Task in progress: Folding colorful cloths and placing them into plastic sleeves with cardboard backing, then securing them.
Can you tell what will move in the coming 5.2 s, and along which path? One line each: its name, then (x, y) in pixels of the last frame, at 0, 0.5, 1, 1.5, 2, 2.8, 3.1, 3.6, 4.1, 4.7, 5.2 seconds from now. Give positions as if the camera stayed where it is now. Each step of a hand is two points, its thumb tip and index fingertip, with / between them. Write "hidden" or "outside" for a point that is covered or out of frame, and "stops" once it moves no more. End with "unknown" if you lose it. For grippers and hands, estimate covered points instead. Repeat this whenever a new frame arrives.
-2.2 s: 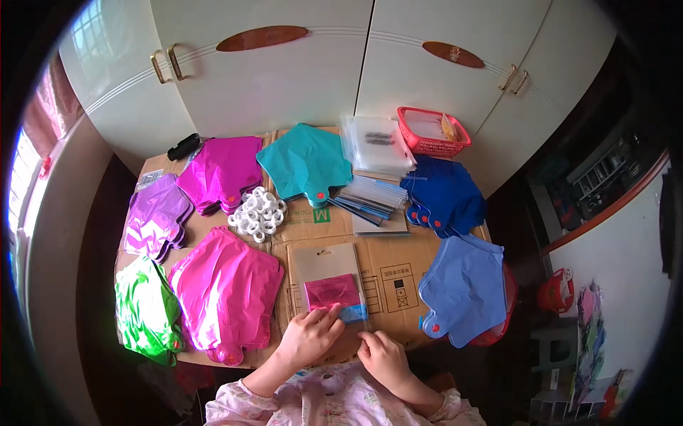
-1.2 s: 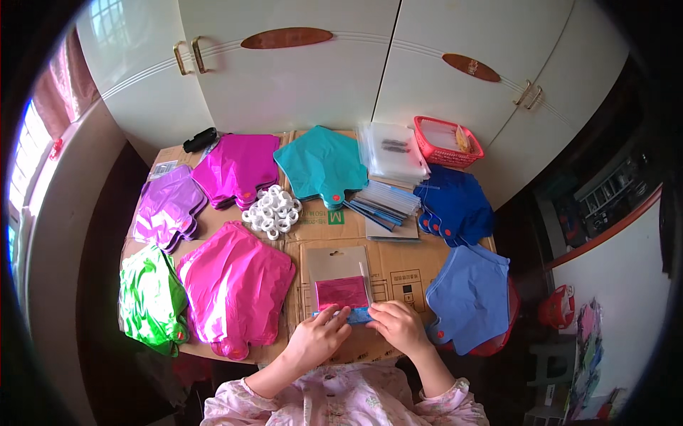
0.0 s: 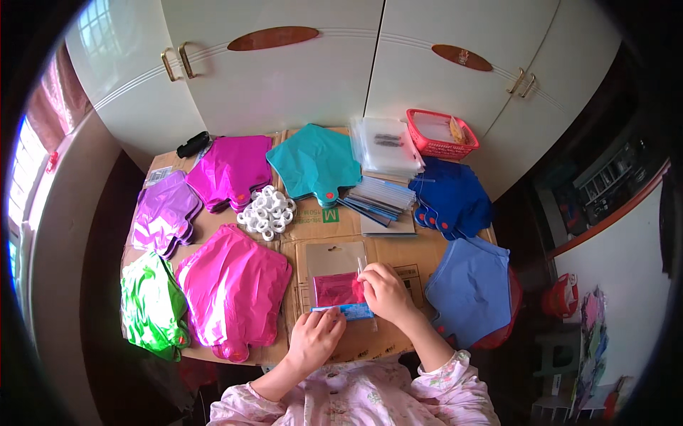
clear packet with cardboard backing and folded pink foil: (338, 283) (338, 286) (337, 286) (336, 289) (333, 294) (332, 304) (332, 302) (334, 298) (465, 266) hidden hidden
left hand: (334, 332)/(340, 316) (356, 344)/(361, 327) (364, 337)/(363, 333) (358, 346)/(356, 342) (293, 353)/(298, 344) (307, 346)/(305, 343) (312, 337)/(304, 334) (313, 333)/(305, 330) (328, 325)/(332, 320) (321, 387)/(323, 384) (232, 360)/(232, 360)
right hand: (364, 284)/(361, 277) (372, 319)/(363, 298) (378, 311)/(362, 297) (374, 327)/(362, 302) (364, 347)/(359, 306) (363, 350)/(367, 330) (360, 334)/(365, 323) (359, 328)/(369, 300) (465, 308)/(460, 312) (498, 315)/(497, 311) (333, 329)/(322, 308)

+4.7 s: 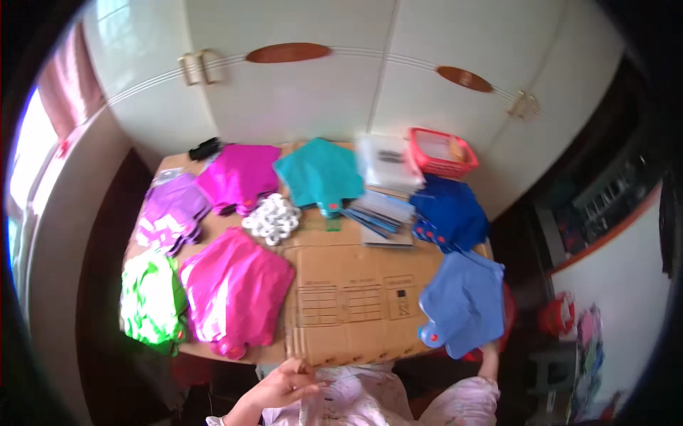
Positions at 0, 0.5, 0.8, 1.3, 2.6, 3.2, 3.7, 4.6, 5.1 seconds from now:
large pink foil star balloon: (237, 289) (237, 289) (235, 283) (239, 285) (376, 222) (344, 293) (345, 296) (354, 298) (354, 298)
light blue foil star balloon: (464, 301) (464, 301) (464, 301) (464, 301) (464, 301) (464, 301) (471, 298) (517, 306) (537, 214)
left hand: (316, 387)/(317, 385) (228, 362)/(227, 362) (243, 372)/(243, 372) (219, 378)/(218, 376) (232, 336)/(213, 307) (280, 248)/(289, 228) (343, 329)/(355, 295) (425, 324)/(444, 316) (426, 305)/(444, 286)
right hand: (493, 330)/(492, 326) (330, 330)/(322, 309) (216, 343)/(214, 327) (214, 336)/(217, 335) (463, 253)/(443, 233) (309, 348)/(314, 336) (423, 313)/(431, 312) (549, 313)/(546, 314) (493, 211)/(492, 211)

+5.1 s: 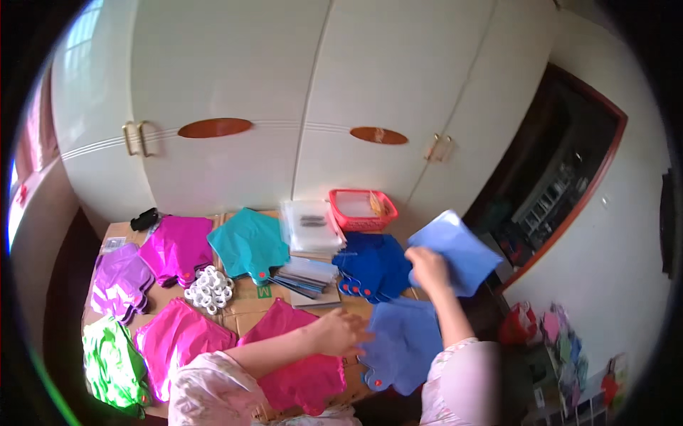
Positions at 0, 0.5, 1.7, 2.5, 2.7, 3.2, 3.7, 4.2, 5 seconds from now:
light blue foil star balloon: (456, 251) (386, 260) (391, 258) (460, 192) (416, 197) (298, 206) (248, 235) (251, 235) (255, 189)
dark blue foil star balloon: (372, 263) (372, 263) (360, 263) (437, 208) (407, 209) (275, 192) (207, 232) (207, 232) (215, 177)
teal foil star balloon: (249, 242) (249, 242) (249, 242) (249, 242) (249, 242) (249, 242) (242, 254) (236, 266) (279, 204)
left hand: (360, 352)/(374, 333) (335, 255)/(332, 255) (353, 284)/(352, 276) (306, 269)/(304, 263) (303, 278)/(301, 272) (275, 280)/(269, 273) (217, 277)/(216, 272) (227, 263)/(230, 261) (247, 270)/(248, 252)
right hand: (412, 257)/(411, 257) (349, 277)/(354, 273) (357, 264)/(357, 268) (437, 202)/(440, 196) (404, 201)/(406, 197) (266, 230)/(269, 230) (240, 274)/(239, 269) (240, 261)/(246, 258) (301, 190)/(300, 191)

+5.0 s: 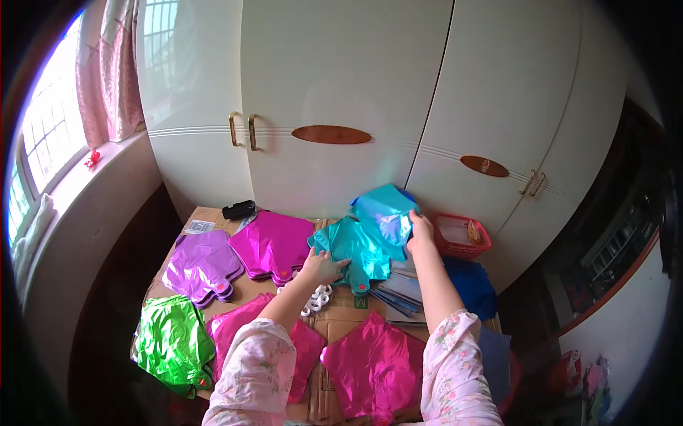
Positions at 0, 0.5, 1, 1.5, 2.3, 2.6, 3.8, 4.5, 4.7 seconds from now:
light blue foil star balloon: (379, 205) (396, 166) (285, 241) (292, 239) hidden hidden (219, 264) (222, 261) (233, 248)
dark blue foil star balloon: (355, 186) (387, 139) (247, 241) (248, 244) (307, 174) (338, 140) (181, 277) hidden hidden
teal foil star balloon: (384, 218) (374, 173) hidden hidden hidden (346, 204) hidden hidden hidden
magenta foil star balloon: (271, 243) (271, 243) (271, 243) (254, 247) (283, 233) (328, 177) (180, 276) (194, 251) (199, 242)
lilac foil star balloon: (202, 265) (202, 265) (202, 265) (202, 265) (202, 265) (202, 265) (202, 265) (188, 272) (203, 269)
left hand: (343, 277)/(347, 259) (323, 263)/(318, 248) (248, 279)/(247, 269) (247, 269)/(249, 262) (265, 271)/(259, 257) (263, 275)/(255, 260) (190, 293)/(178, 274) (193, 299)/(192, 291) (200, 299)/(192, 279)
right hand: (410, 208)/(408, 209) (371, 169)/(374, 166) (259, 270)/(264, 267) (263, 263)/(266, 259) (296, 225)/(297, 226) (337, 171)/(341, 167) (209, 302)/(211, 300) (205, 292)/(209, 288) (212, 263)/(214, 263)

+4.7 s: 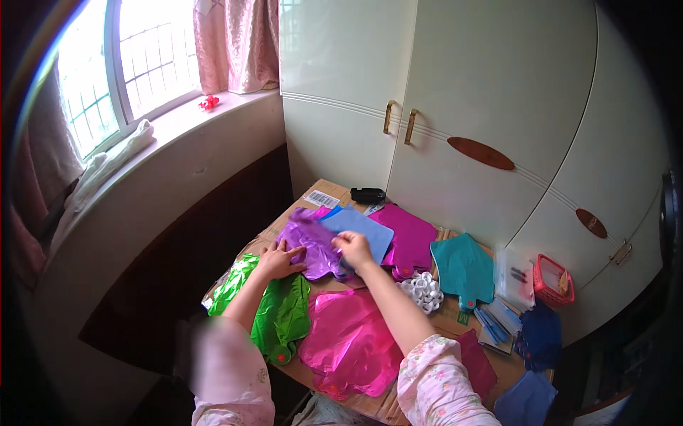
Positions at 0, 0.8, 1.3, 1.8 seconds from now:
light blue foil star balloon: (359, 230) (275, 285) (270, 303) (277, 302)
dark blue foil star balloon: hidden (233, 273) (225, 317) (229, 314)
magenta foil star balloon: (320, 214) (226, 264) (215, 322) (218, 319)
lilac foil star balloon: (313, 240) (238, 258) (212, 305) (216, 303)
left hand: (306, 269)/(302, 247) (211, 301)/(198, 284) (252, 350)/(259, 357) (243, 349)/(244, 348)
right hand: (332, 239)/(333, 239) (256, 327)/(261, 327) (268, 354)/(270, 351) (265, 343)/(264, 339)

